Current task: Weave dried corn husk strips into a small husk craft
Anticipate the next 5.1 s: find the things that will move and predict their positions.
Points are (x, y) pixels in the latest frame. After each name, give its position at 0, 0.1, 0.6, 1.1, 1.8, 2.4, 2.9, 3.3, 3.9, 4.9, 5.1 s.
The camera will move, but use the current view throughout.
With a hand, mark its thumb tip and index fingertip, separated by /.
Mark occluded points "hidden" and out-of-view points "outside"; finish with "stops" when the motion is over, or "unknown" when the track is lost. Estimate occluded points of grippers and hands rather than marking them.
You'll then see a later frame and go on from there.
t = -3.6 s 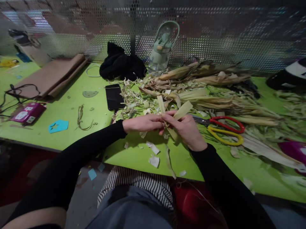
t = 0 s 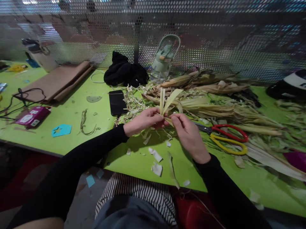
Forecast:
small woven corn husk craft: (163, 115) (166, 120) (170, 121) (166, 115) (170, 119) (170, 120) (171, 118) (171, 119) (165, 117) (164, 118) (163, 119)
left hand: (166, 119)/(167, 119) (168, 124)/(168, 123) (171, 122)/(170, 125) (169, 114)/(168, 118) (172, 116)/(168, 122) (172, 115)/(162, 117) (168, 112)/(163, 114) (174, 119)/(172, 120) (167, 115)/(167, 118) (166, 120)/(169, 120) (164, 121)/(167, 121)
right hand: (170, 116)/(167, 120) (170, 116)/(167, 117) (173, 116)/(171, 117) (163, 122)/(167, 130) (167, 121)/(172, 116) (167, 123)/(170, 123) (170, 122)/(170, 122) (171, 118)/(175, 116) (163, 127)/(170, 137) (162, 127)/(160, 128) (164, 125)/(163, 126)

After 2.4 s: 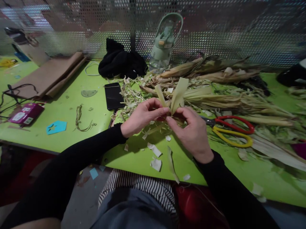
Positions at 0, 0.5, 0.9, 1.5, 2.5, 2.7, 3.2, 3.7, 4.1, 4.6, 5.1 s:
small woven corn husk craft: (171, 113) (172, 111) (171, 112) (165, 110) (164, 111) (163, 112) (165, 113) (161, 115) (166, 117) (168, 115) (164, 116)
left hand: (172, 107)/(161, 110) (168, 104)/(163, 106) (175, 112)/(172, 112) (167, 108)/(167, 110) (166, 113)/(169, 113) (164, 114)/(167, 114) (171, 116)/(168, 116) (162, 118)/(161, 118) (170, 123)/(168, 123) (171, 121)/(168, 124) (163, 121)/(161, 123)
right hand: (167, 116)/(170, 117) (170, 115)/(170, 115) (171, 111)/(176, 109) (163, 121)/(170, 131) (162, 121)/(160, 122) (164, 118)/(163, 119) (168, 113)/(172, 111) (164, 119)/(163, 118) (168, 113)/(173, 107) (169, 114)/(171, 115) (166, 124)/(162, 124)

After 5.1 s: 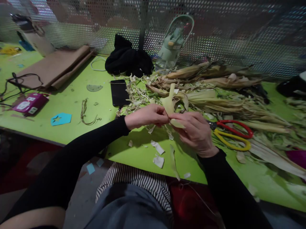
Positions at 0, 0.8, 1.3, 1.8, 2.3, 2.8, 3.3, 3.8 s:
left hand: (169, 121)/(167, 122) (173, 116)/(163, 125) (172, 121)/(168, 129) (174, 122)/(166, 127) (170, 121)/(174, 122) (171, 120)/(173, 118) (173, 120)/(173, 118) (174, 125)/(173, 117)
right hand: (172, 123)/(169, 123) (171, 116)/(171, 113) (174, 114)/(173, 113) (174, 118)/(167, 115) (174, 121)/(170, 121) (172, 122)/(171, 124) (175, 120)/(175, 121) (175, 122)/(176, 125)

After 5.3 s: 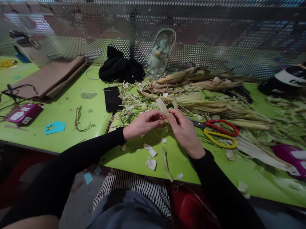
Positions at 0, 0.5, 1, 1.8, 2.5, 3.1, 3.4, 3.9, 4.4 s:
small woven corn husk craft: (166, 116) (169, 119) (167, 121) (164, 122) (164, 125) (168, 128) (163, 121) (163, 126) (159, 116)
left hand: (165, 122)/(164, 121) (162, 131)/(169, 122) unknown
right hand: (166, 113)/(163, 114) (169, 112)/(171, 119) (166, 114)/(167, 122) (166, 114)/(167, 124) (159, 124)/(161, 124) (163, 118)/(167, 123) (168, 112)/(165, 122) (171, 111)/(168, 119) (154, 124)/(164, 135)

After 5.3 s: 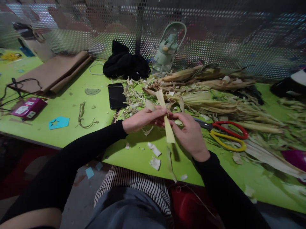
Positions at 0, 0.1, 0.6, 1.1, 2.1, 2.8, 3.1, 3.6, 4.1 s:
small woven corn husk craft: (165, 116) (166, 117) (163, 118) (163, 119) (166, 122) (163, 124) (169, 126) (170, 129) (171, 123)
left hand: (167, 109)/(172, 117) (171, 114)/(172, 119) (167, 119)/(167, 118) (165, 120)/(161, 120) (166, 125)/(162, 129) (168, 132)/(169, 137) (173, 135)/(172, 137) (172, 138)/(168, 142) (174, 121)/(177, 129)
right hand: (167, 120)/(166, 118) (168, 120)/(167, 119) (168, 120)/(168, 125) (172, 119)/(173, 130) (167, 118)/(165, 119) (164, 122)/(165, 112) (168, 120)/(168, 123) (168, 119)/(167, 121) (180, 109)/(169, 111)

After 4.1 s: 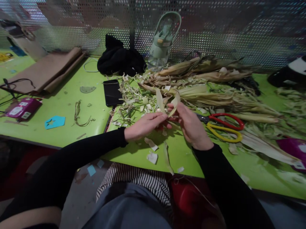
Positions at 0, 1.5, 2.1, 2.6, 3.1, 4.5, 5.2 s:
small woven corn husk craft: (167, 116) (160, 107) (163, 110) (166, 111) (168, 118) (167, 116) (161, 107)
left hand: (170, 114)/(173, 122) (162, 105)/(169, 104) (163, 113)/(171, 109) (168, 116)/(164, 120) (157, 125)/(166, 120) (167, 116)/(167, 118) (160, 107)/(163, 104)
right hand: (175, 102)/(165, 105) (167, 114)/(163, 118) (168, 110)/(170, 120) (167, 117)/(171, 130) (162, 127)/(171, 139) (168, 109)/(167, 109) (163, 115)/(166, 113)

